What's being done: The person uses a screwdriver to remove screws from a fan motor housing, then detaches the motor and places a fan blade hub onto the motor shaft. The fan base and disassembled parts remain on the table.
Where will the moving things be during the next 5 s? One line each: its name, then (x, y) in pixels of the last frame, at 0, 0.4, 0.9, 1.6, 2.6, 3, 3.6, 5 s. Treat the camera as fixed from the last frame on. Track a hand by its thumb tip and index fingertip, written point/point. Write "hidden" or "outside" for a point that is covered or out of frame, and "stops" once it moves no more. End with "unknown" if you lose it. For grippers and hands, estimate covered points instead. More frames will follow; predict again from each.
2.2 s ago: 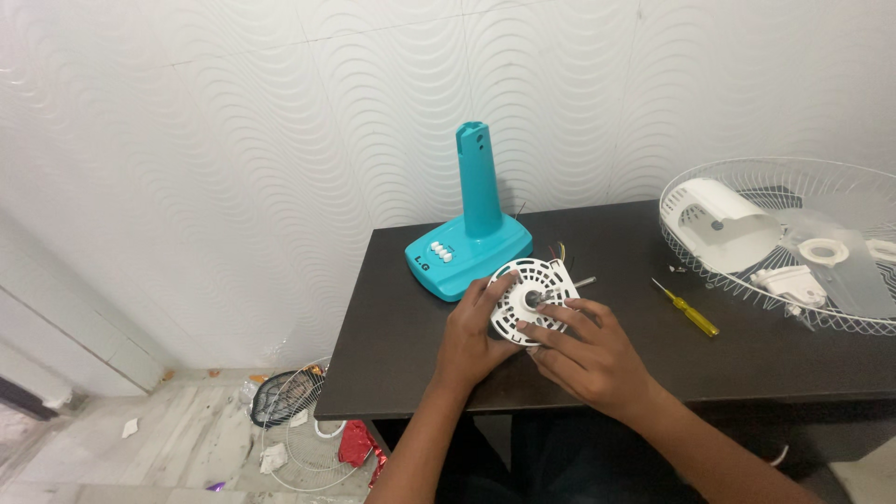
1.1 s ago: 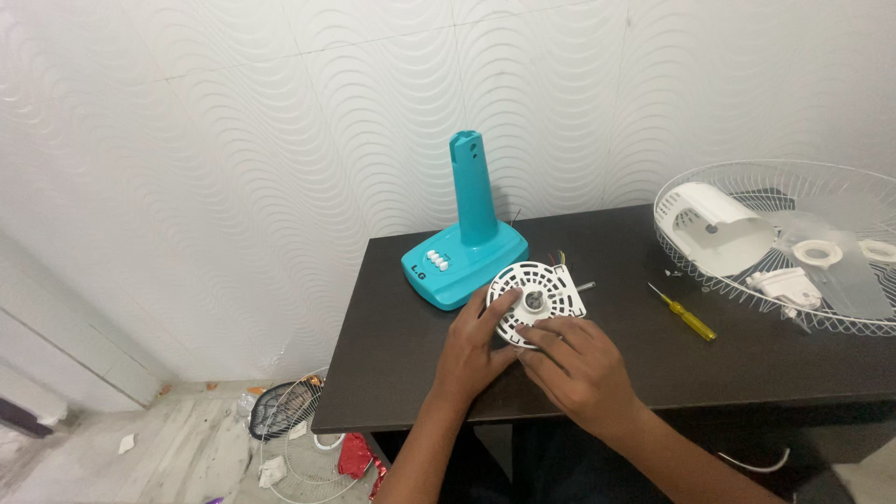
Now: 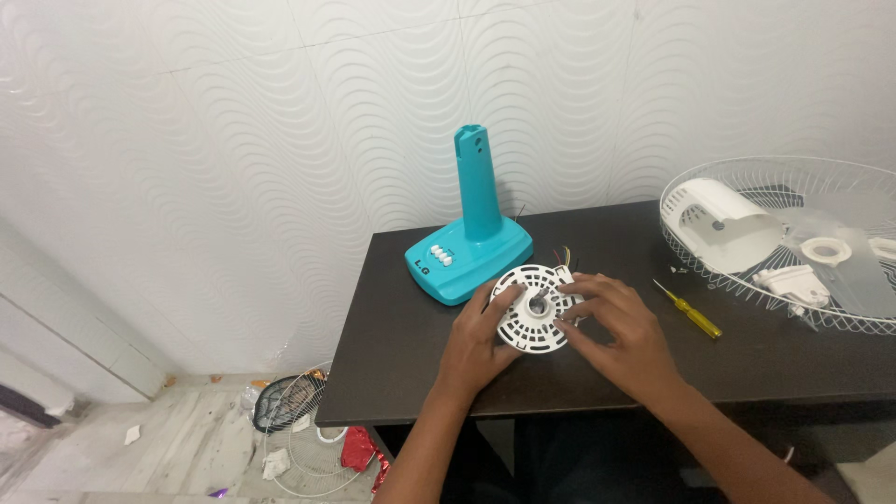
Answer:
right hand: (558, 328)/(567, 316) (565, 311)/(568, 297) (562, 306)/(564, 294) (562, 307)/(562, 294) (560, 301)/(565, 290) (564, 284)/(567, 270) (553, 299)/(551, 283) (528, 320)/(527, 308)

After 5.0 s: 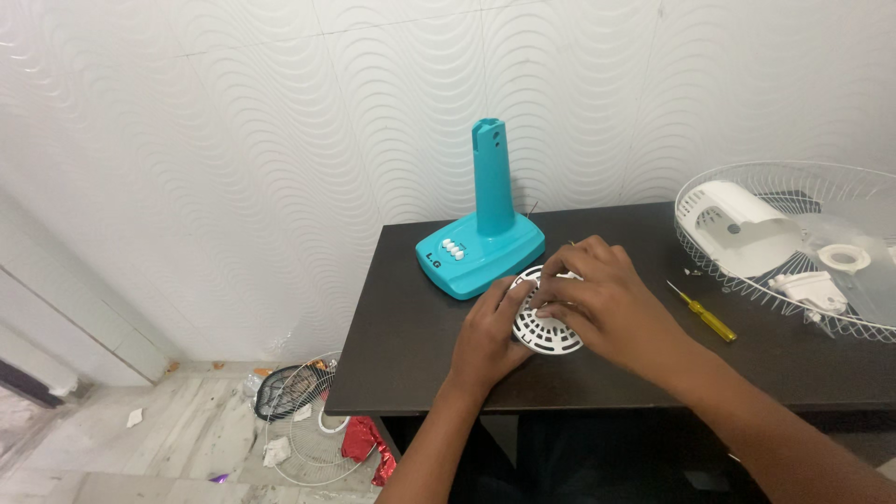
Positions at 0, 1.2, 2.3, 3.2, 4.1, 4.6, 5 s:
right hand: (545, 317)/(544, 305) (590, 318)/(583, 303) (580, 305)/(575, 292) (574, 300)/(577, 288) (573, 298)/(580, 291) (571, 295)/(574, 286) (572, 304)/(576, 295)

